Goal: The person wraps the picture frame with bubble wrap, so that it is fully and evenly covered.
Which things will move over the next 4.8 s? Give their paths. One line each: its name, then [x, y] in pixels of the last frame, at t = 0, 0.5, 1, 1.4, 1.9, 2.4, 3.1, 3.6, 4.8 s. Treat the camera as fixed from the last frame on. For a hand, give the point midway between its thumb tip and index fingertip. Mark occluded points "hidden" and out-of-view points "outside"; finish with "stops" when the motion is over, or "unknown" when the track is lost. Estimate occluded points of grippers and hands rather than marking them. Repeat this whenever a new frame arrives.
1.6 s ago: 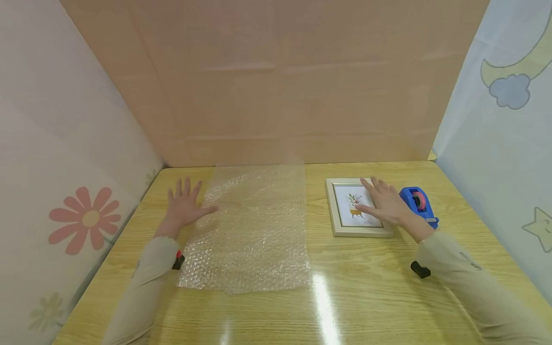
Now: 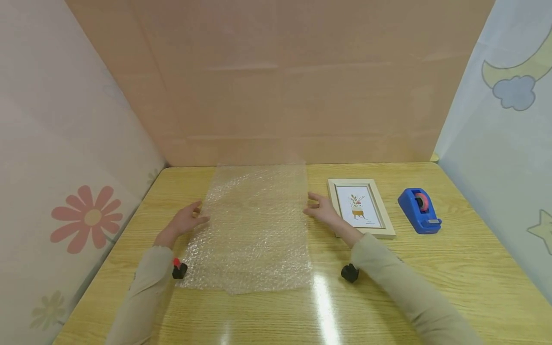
left hand: [205, 211] [208, 214] [210, 210] [203, 219] [198, 226] [197, 219] [195, 218] [192, 219] [319, 214]
right hand: [311, 203] [314, 209] [317, 216] [318, 206] [320, 208] [325, 208] [326, 211] [324, 213] [380, 186]

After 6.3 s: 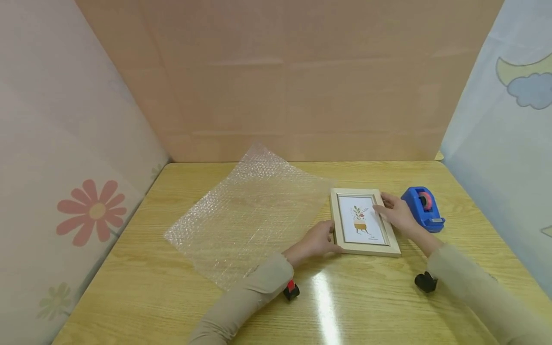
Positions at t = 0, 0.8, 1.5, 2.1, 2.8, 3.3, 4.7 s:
wooden picture frame: [363, 219] [363, 221] [366, 222] [361, 211] [322, 199] [285, 202] [251, 215]
left hand: [348, 242] [348, 243] [348, 240] [344, 231] [305, 217] [268, 218] [229, 235]
right hand: [386, 199] [385, 195] [395, 193] [393, 185] [354, 195] [316, 204] [277, 229]

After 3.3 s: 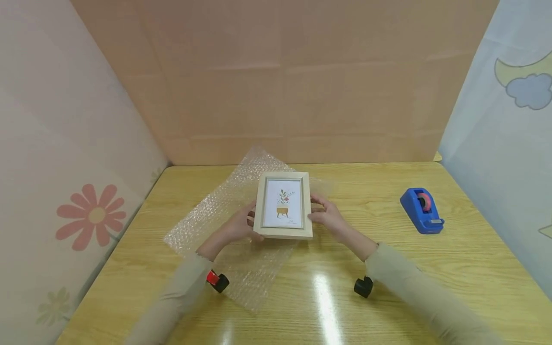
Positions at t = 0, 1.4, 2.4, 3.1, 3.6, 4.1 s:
clear bubble wrap sheet: [241, 218] [241, 218] [251, 221] [258, 222] stops
wooden picture frame: [284, 204] [251, 217] [253, 214] [260, 213] stops
left hand: [267, 220] [229, 238] [229, 235] [239, 234] stops
right hand: [315, 206] [276, 231] [279, 233] [289, 231] [291, 232] [290, 270]

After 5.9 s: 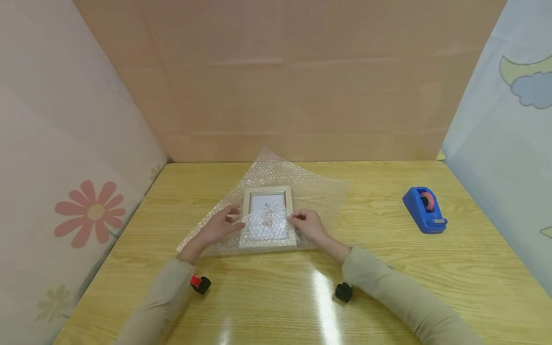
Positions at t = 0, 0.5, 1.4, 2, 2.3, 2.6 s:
clear bubble wrap sheet: [267, 218] [267, 218] [282, 226] stops
wooden picture frame: [268, 216] [267, 216] [284, 228] [284, 228] [285, 228] hidden
left hand: [245, 216] [249, 224] [264, 237] stops
right hand: [293, 222] [296, 219] [314, 233] [315, 179] [313, 177] [312, 175]

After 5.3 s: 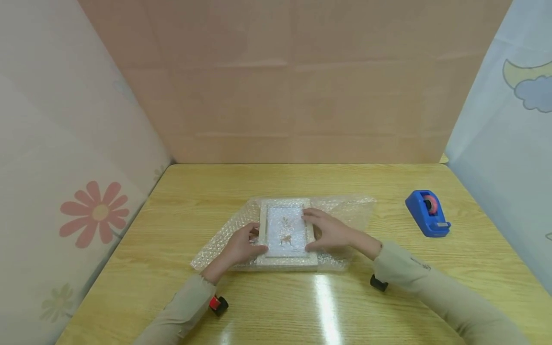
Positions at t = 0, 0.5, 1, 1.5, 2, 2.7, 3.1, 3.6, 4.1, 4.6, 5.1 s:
clear bubble wrap sheet: [285, 233] [286, 231] [289, 224] [288, 225] [288, 225] [291, 225] [300, 225] stops
left hand: [267, 239] [267, 236] [265, 224] [215, 228] [213, 242] [246, 217] [288, 227] [298, 238] [304, 243] [301, 244] [273, 212]
right hand: [308, 234] [309, 233] [311, 222] stops

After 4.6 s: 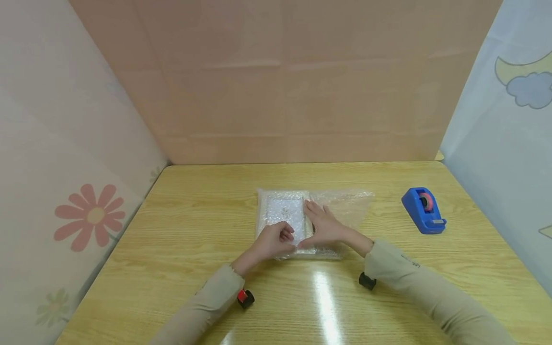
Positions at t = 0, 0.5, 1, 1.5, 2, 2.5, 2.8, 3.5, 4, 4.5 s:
left hand: [298, 243] [270, 212] [279, 220] [279, 223] stops
right hand: [305, 226] [306, 227] [305, 226] [304, 228] [311, 213] [366, 192] [376, 195] [371, 192] [361, 199] [341, 189]

